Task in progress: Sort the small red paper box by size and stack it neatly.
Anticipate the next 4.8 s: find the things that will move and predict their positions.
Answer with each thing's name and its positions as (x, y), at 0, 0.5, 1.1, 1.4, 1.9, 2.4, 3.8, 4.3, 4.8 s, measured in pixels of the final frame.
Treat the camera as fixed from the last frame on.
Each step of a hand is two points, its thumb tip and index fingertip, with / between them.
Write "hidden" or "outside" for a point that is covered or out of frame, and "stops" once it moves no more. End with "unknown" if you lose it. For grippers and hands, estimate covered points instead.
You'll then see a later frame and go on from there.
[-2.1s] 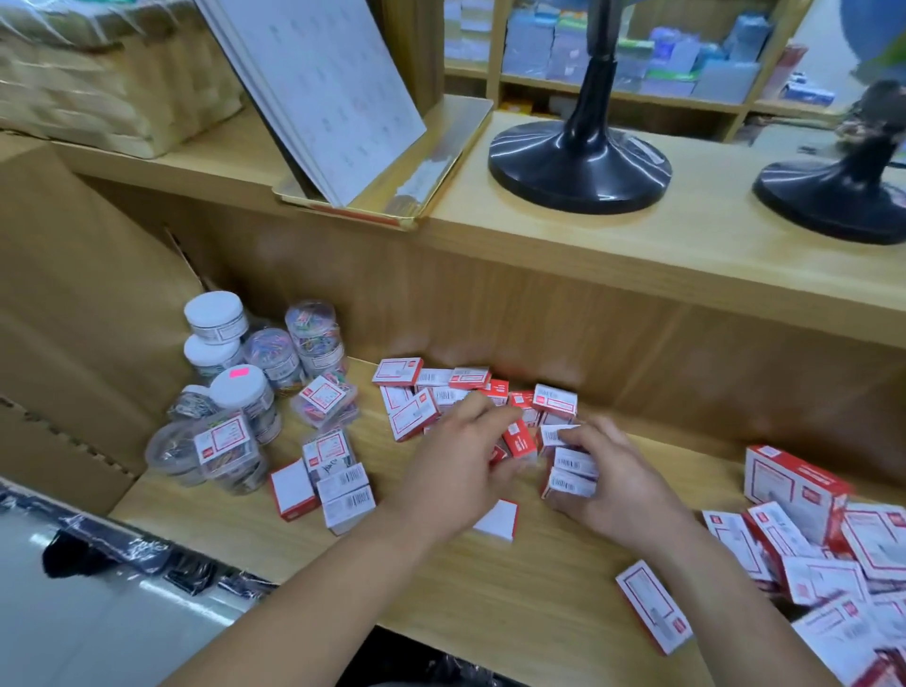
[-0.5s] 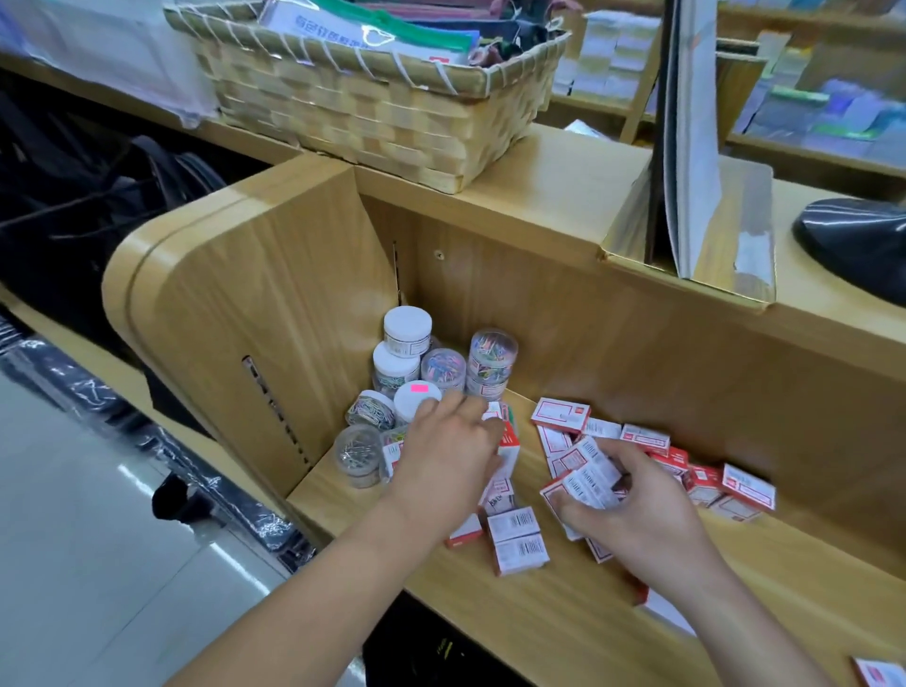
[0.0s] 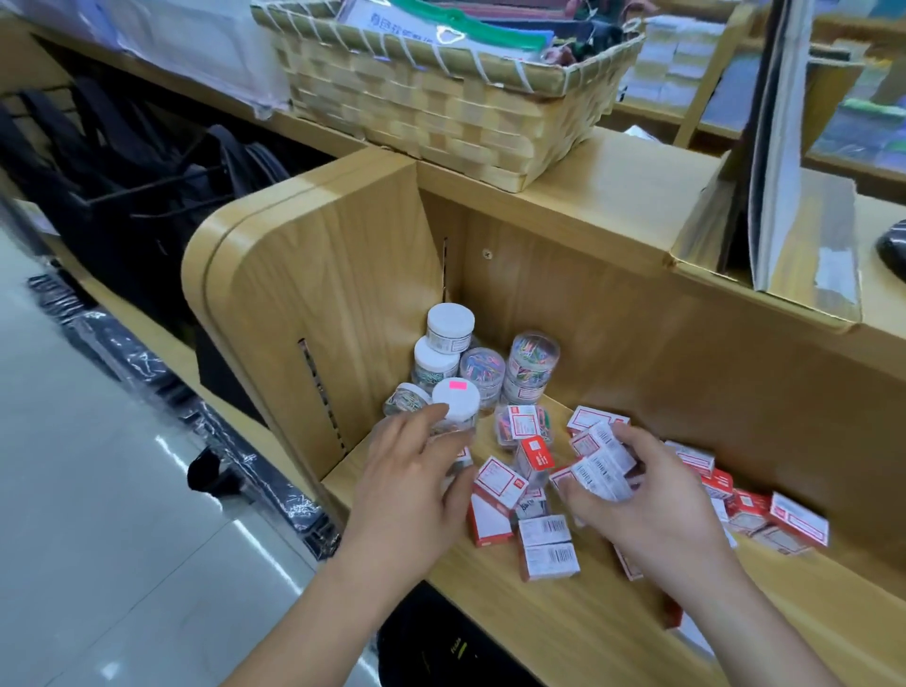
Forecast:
small red box with barcode: (603, 445) (516, 391) stops
small red box with barcode: (595, 479) (499, 415) (524, 416) stops
small red box with plain white face: (694, 630) (694, 630) (694, 630) (695, 621) (700, 609) (543, 516) (558, 528) stops
slim red and white box: (798, 520) (798, 520) (798, 520) (798, 520) (798, 520) (798, 520) (850, 586) outside outside
left hand: (468, 469)/(465, 442) (472, 469)/(455, 421) (611, 609)/(620, 562) (607, 659)/(638, 624) (658, 657)/(685, 639) (534, 584)/(542, 571) (748, 555)/(736, 511) (816, 554)/(825, 524) (865, 545)/(856, 507)
right hand: (557, 487)/(595, 437) (477, 424)/(521, 390) (659, 497)/(664, 492) (672, 636)/(692, 577) (687, 632)/(703, 609) (540, 551)/(548, 503) (828, 593)/(841, 570) (875, 614)/(893, 609) outside

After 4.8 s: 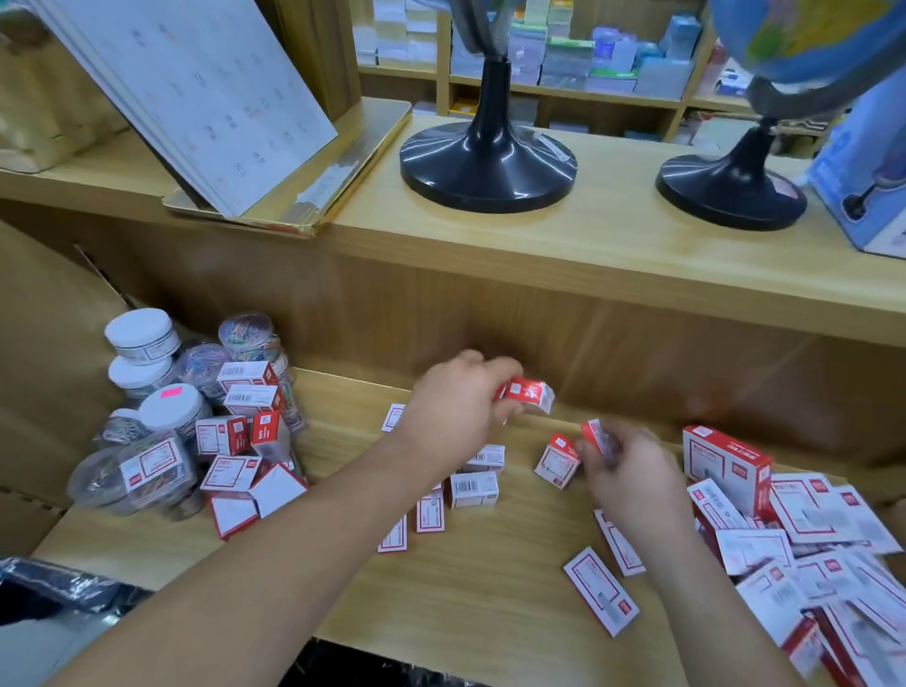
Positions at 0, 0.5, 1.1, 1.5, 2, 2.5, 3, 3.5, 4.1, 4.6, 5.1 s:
small red and white box: (527, 395) (481, 462) (512, 524) (534, 516) (373, 399) (361, 401) stops
small red and white box: hidden (431, 479) (467, 536) (491, 527) (397, 464) (313, 407) (323, 404) stops
small red and white box: (558, 462) (558, 462) (554, 459) (585, 458) (426, 409) (366, 431) (320, 446) stops
slim red and white box: (600, 441) (524, 419) (510, 444) (510, 444) (510, 444) (510, 444) (501, 438) (517, 442) (610, 491) (636, 492) (636, 492)
flat red and white box: hidden (410, 422) (410, 422) (410, 422) hidden hidden hidden (409, 424) (535, 558) (569, 527) (558, 517)
left hand: (522, 403)/(517, 375) (471, 489)/(459, 459) (504, 544)/(498, 519) (532, 537)/(521, 514) (359, 402)/(339, 391) (279, 409)/(288, 403) (374, 441)/(415, 418) (409, 443)/(401, 430) (547, 582)/(524, 551) (443, 574)/(451, 542) (436, 555)/(417, 460)
right hand: (578, 443)/(590, 436) (508, 431)/(518, 419) (545, 478)/(535, 444) (580, 449)/(592, 430) (414, 404)/(427, 388) (349, 435)/(344, 423) (500, 446)/(489, 435) (511, 458)/(498, 436) (607, 501)/(602, 490) (562, 524)/(554, 506) (477, 504)/(494, 492)

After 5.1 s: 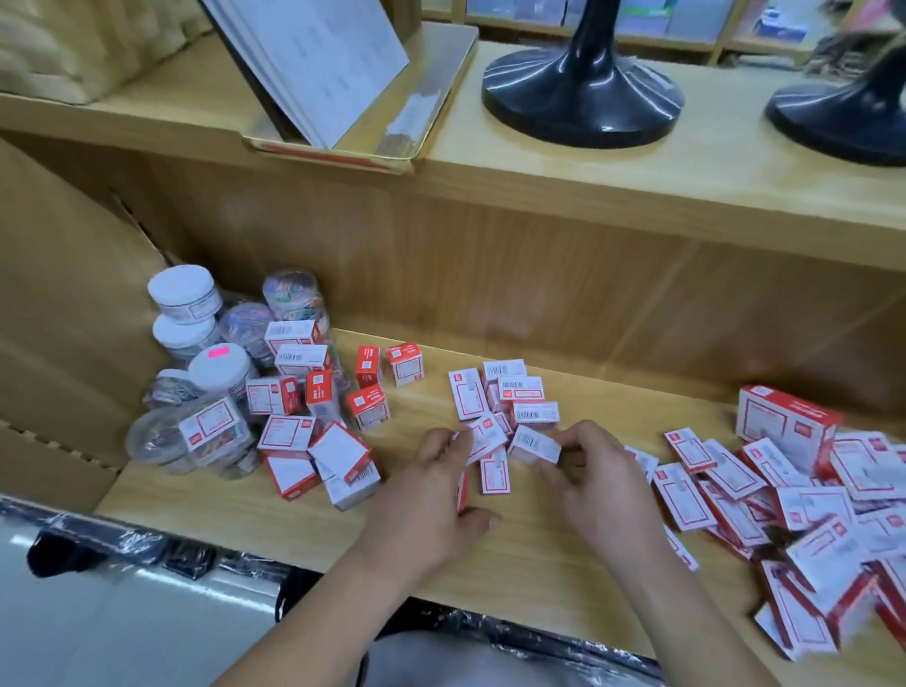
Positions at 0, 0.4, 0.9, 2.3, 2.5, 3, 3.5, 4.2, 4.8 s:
small red box with barcode: (535, 446) (553, 442) (553, 442) (553, 442) (553, 442) (559, 444) (439, 490) (428, 458) (415, 483)
small red box with barcode: (535, 414) (535, 414) (535, 414) (535, 414) (535, 414) (559, 417) (431, 461) (404, 434) (398, 454)
slim red and white box: (520, 388) (520, 388) (520, 388) (520, 388) (520, 388) (520, 388) (522, 394) (532, 423) (540, 448)
flat red and white box: (484, 436) (473, 447) (487, 436) (629, 454) (629, 454) (629, 454) (629, 454) (629, 454) hidden
slim red and white box: (462, 490) (455, 501) hidden (651, 524) (647, 521) (647, 521) hidden hidden hidden
slim red and white box: (494, 472) (501, 471) (539, 497) hidden hidden hidden hidden hidden hidden
left hand: (497, 509)/(472, 419) (473, 525)/(470, 462) (495, 458)/(475, 433) (682, 560)/(649, 493) (562, 477)/(553, 422) (541, 465)/(546, 427) (449, 516)/(431, 471) (405, 514)/(421, 461) (426, 513)/(428, 497)
right hand: (535, 462)/(552, 449) (486, 502)/(492, 466) (533, 534)/(527, 506) (692, 517)/(704, 506) (665, 502)/(669, 493) (584, 398)/(565, 380) (514, 407)/(524, 393) (467, 469)/(464, 452) (514, 408)/(517, 366)

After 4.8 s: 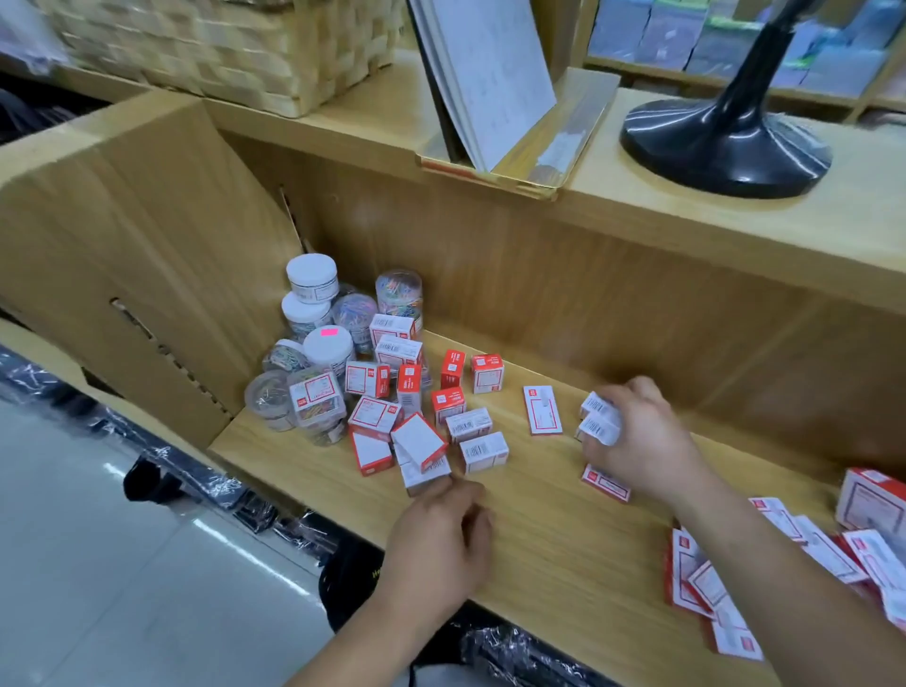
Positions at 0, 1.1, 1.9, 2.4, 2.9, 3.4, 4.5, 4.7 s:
small red box with barcode: (597, 408) (456, 413) stops
small red box with barcode: (600, 428) (455, 434) stops
bunch of flat red and white boxes: (807, 574) (807, 574) outside outside (896, 587) outside (893, 617) (886, 607)
left hand: (486, 519)/(490, 504) (530, 448)/(542, 414) (735, 626)/(780, 565) (756, 620)/(758, 541) (682, 567)/(693, 503) outside/(858, 630) outside outside/(897, 651)
right hand: (585, 437)/(594, 397) (602, 498)/(613, 473) (819, 639)/(853, 610) (781, 664)/(852, 601) (727, 572)/(750, 508) outside outside outside

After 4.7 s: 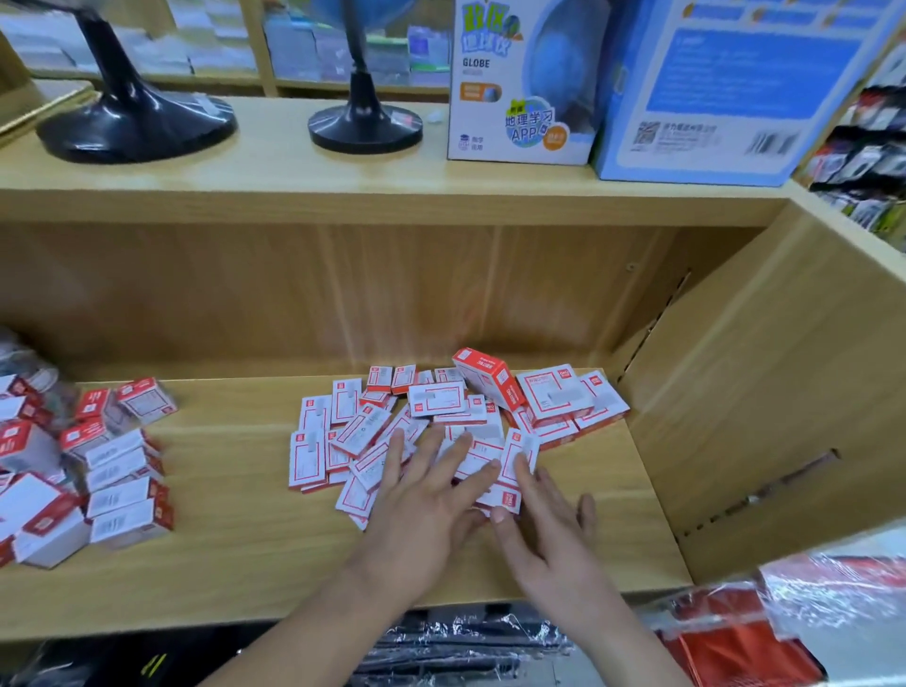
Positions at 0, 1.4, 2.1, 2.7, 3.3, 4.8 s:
large red and white paper box: (490, 378) (487, 391) (528, 401) (505, 401) (494, 404) (564, 365)
large red and white paper box: (555, 391) (535, 436) hidden hidden hidden (561, 441)
large red and white paper box: (597, 399) (585, 444) (573, 483) stops
bunch of flat red and white boxes: (411, 439) (359, 433) stops
left hand: (482, 515)/(491, 467) (474, 391)/(488, 356) (493, 413)/(503, 366) (510, 435)/(518, 398) (472, 413)/(464, 367) (562, 450)/(550, 408)
right hand: (495, 510)/(511, 450) (524, 453)/(549, 403) (546, 439)/(547, 408) (528, 387)/(521, 404) (521, 398)/(518, 351) (572, 366)/(588, 344)

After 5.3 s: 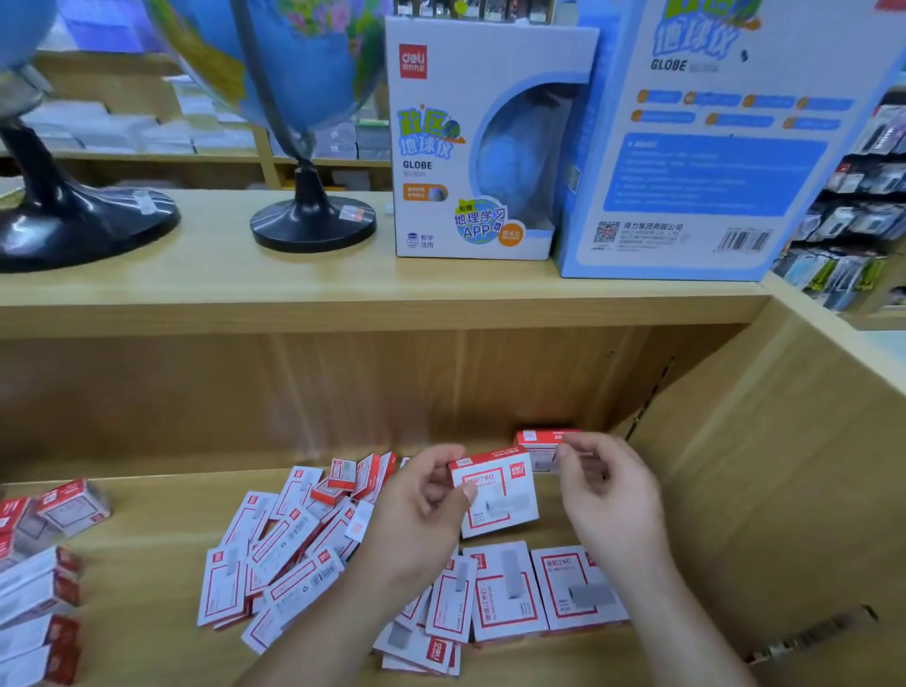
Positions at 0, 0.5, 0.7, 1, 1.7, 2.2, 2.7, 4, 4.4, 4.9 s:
large red and white paper box: (494, 492) (546, 469) (546, 467) (554, 462) (554, 460) (554, 460) (554, 460) (554, 460) (554, 460) (556, 449)
large red and white paper box: (504, 589) (504, 589) (504, 589) (504, 589) (507, 588) (493, 532) (530, 506) (549, 481) (561, 471) (561, 469)
large red and white paper box: (579, 586) (579, 586) (579, 586) (579, 586) (577, 585) (572, 585) (568, 585) (558, 511) (567, 502) (567, 499)
left hand: (472, 483)/(468, 451) (521, 484)/(516, 460) (513, 477)/(507, 475) (533, 467)/(521, 461) (526, 643)/(493, 548) (496, 534)/(486, 477) (521, 513)/(527, 469) (530, 526)/(510, 505) (541, 514)/(521, 476) (536, 522)/(525, 476)
right hand: (563, 454)/(567, 438) (564, 485)/(559, 468) (555, 479)/(556, 463) (566, 470)/(562, 459) (561, 623)/(595, 557) (557, 617)/(596, 543) (551, 594)/(595, 561) (547, 534)/(586, 488) (577, 526)/(580, 489) (570, 519)/(588, 469)

